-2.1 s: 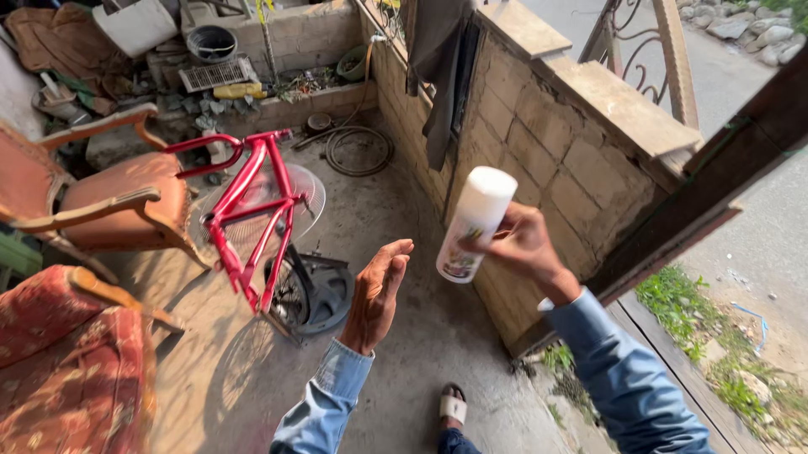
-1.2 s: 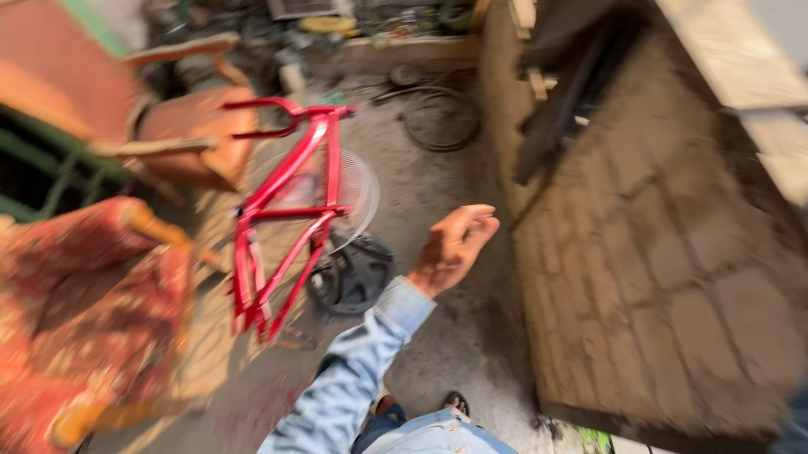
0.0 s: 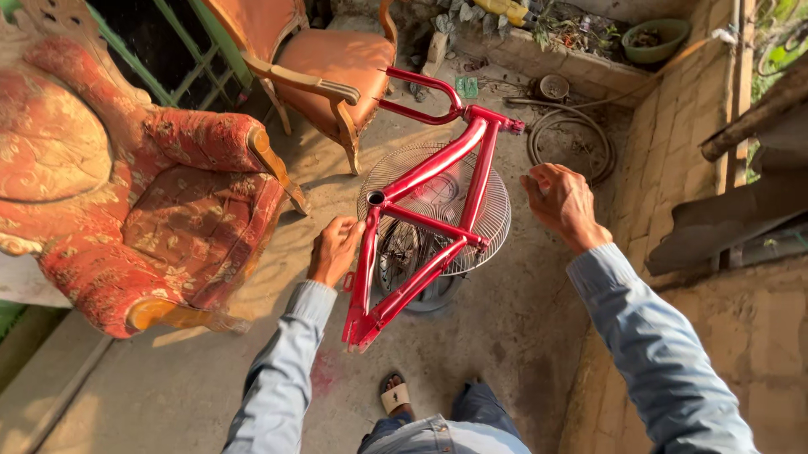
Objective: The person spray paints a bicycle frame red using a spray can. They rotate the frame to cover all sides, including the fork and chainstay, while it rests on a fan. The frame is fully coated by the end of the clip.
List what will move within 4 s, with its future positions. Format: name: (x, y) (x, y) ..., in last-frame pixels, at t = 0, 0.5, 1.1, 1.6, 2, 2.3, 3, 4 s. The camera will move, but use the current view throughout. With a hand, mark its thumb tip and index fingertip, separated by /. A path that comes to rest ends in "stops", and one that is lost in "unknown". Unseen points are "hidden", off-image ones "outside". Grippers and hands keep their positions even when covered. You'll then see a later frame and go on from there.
red and grey bicycle frame: (429, 222) (429, 222) (420, 245) (418, 238) (417, 238) (418, 241) (428, 224) (460, 238)
left hand: (368, 210)/(359, 211) (323, 250)/(326, 262) (321, 361)/(323, 357) (348, 339)/(323, 340) (325, 340)/(330, 345) (325, 343)/(334, 349) (298, 341)/(309, 337) (268, 274)/(274, 286)
right hand: (515, 172)/(527, 165) (487, 115)/(500, 114) (451, 128)/(474, 117) (451, 125)/(468, 123) (447, 129)/(463, 131) (447, 136)/(456, 135) (481, 110)/(486, 117) (605, 162)/(623, 181)

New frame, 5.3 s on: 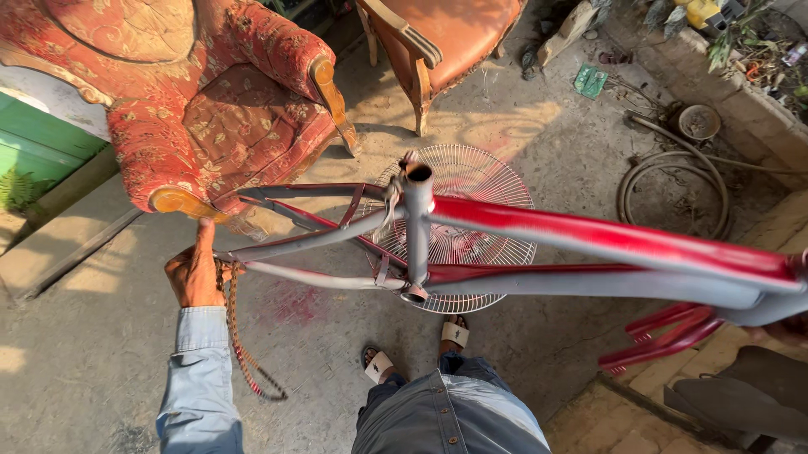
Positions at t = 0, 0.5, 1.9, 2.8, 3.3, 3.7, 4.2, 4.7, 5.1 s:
red and grey bicycle frame: (422, 235) (417, 223) (412, 214) (418, 228) (421, 227) (421, 225) (421, 224) (427, 228) (429, 229)
rusty bicycle chain: (242, 347) (207, 352) (238, 306) (230, 339) (237, 349) (261, 248) (198, 223) (234, 234) (257, 230)
left hand: (205, 200)/(214, 246) (216, 198)/(221, 239) (274, 190)/(261, 235) (237, 183)/(242, 227) (276, 310)/(251, 291) (254, 278)/(246, 275) (159, 222)/(146, 216) (214, 217)/(208, 205) (265, 203)/(251, 192)
right hand: (720, 270)/(708, 287) (676, 222)/(676, 248) (574, 174)/(580, 221) (583, 172)/(578, 201) (590, 172)/(582, 200) (578, 177)/(594, 206) (576, 173)/(595, 211) (577, 174)/(594, 206) (583, 171)/(599, 206)

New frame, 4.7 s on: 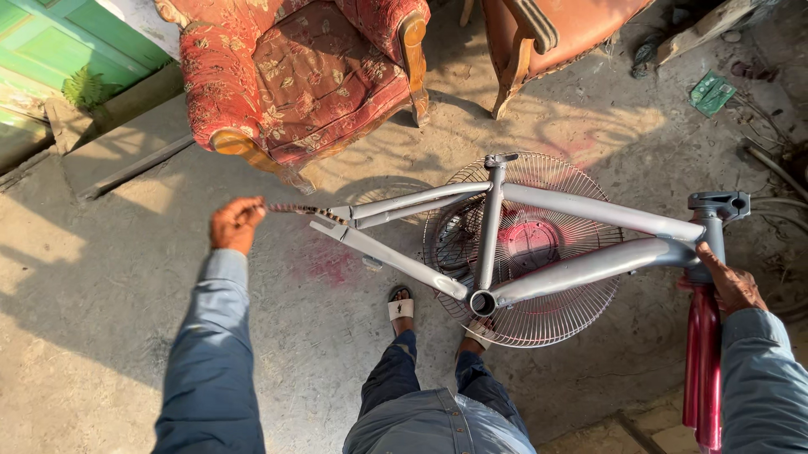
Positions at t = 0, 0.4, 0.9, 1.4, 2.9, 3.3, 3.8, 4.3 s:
red and grey bicycle frame: (491, 235) (493, 236) (508, 233) (501, 229) (485, 222) (488, 221) (484, 214) (484, 214)
rusty bicycle chain: (300, 209) (326, 218) (326, 204) stops
left hand: (284, 190)/(280, 175) (340, 190)/(328, 177) (515, 253)/(492, 213) (512, 250)/(475, 238) (509, 246)/(474, 214) (529, 237)/(495, 199) (586, 271)/(572, 275) outside
right hand: (684, 223)/(690, 259) (693, 221)/(695, 260) (750, 231)/(734, 248) (704, 248)/(690, 266) (705, 244)/(706, 261) (757, 240)/(784, 236) (629, 303)/(637, 292) (641, 405)/(652, 399)

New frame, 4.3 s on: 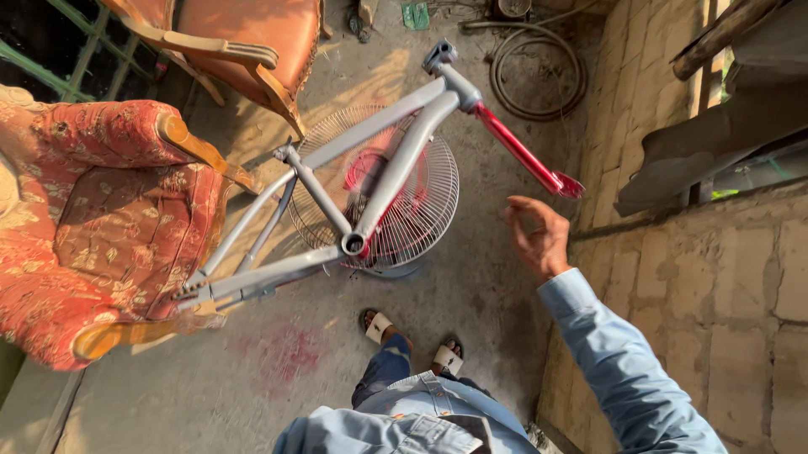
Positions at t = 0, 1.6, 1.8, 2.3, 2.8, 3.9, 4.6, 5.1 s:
white spray paint can: hidden (715, 367) (488, 354) (383, 352) (359, 342) (381, 287) (405, 251) (478, 131)
white spray can cap: hidden (785, 320) (489, 298) (346, 311) (312, 311) (292, 293) (343, 301) (347, 308)
left hand: (503, 387)/(484, 366) outside/(604, 401) (505, 372)/(483, 265) (372, 301)/(356, 287) (331, 298)/(324, 293) (300, 271)/(282, 272) (356, 282)/(336, 280) (359, 289)/(340, 288)
right hand: (511, 207)/(512, 197) (667, 363)/(692, 312) (484, 340)/(485, 297) (361, 353)/(359, 299) (332, 344)/(337, 309) (366, 302)/(367, 254) (391, 265)/(391, 215) (451, 120)/(488, 75)

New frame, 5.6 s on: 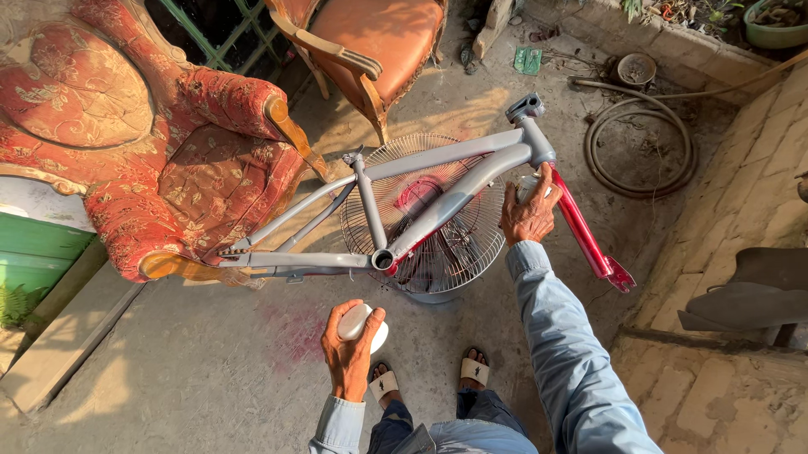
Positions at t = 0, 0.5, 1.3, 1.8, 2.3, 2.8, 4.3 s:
white spray paint can: (529, 193) (521, 199) (532, 189) (524, 208) (536, 194) (505, 224) (481, 231)
white spray can cap: (362, 325) (358, 328) (354, 332) (355, 327) (349, 332) (337, 330) (355, 343)
left hand: (379, 315)/(363, 306) (375, 318)/(359, 308) (372, 321)/(357, 313) (373, 316)/(358, 308) (367, 321)/(352, 311) (355, 319)/(343, 312) (373, 329)/(357, 321)
right hand: (507, 178)/(552, 151) (497, 188)/(531, 164) (514, 170)/(562, 152) (502, 192)/(546, 167) (517, 177)/(567, 158) (486, 209)/(524, 183) (461, 227)/(482, 195)

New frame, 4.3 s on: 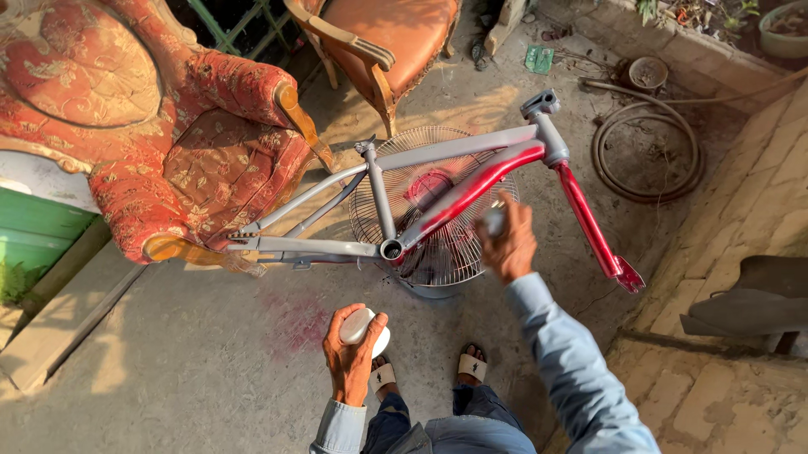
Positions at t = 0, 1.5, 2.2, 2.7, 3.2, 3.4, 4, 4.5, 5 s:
white spray paint can: (494, 224) (471, 252) (486, 236) (481, 245) (458, 272) (425, 296) (366, 291) (280, 298) (365, 293)
white spray can cap: (364, 330) (376, 315) (372, 262) (362, 260) (325, 274) (306, 264) (259, 276) (223, 273) (224, 277)
left hand: (382, 318)/(365, 309) (398, 303)/(376, 292) (391, 240)/(372, 235) (378, 239)/(360, 234) (333, 250)/(322, 247) (316, 243)/(308, 240) (275, 261)/(272, 252) (241, 265)/(240, 250) (243, 271)/(242, 256)
right hand: (474, 220)/(497, 188) (446, 244)/(469, 209) (459, 225)/(484, 194) (470, 224)/(479, 199) (442, 258)/(470, 226) (410, 278)/(443, 254) (356, 270)/(388, 257) (278, 281)/(299, 265) (356, 270)/(385, 265)

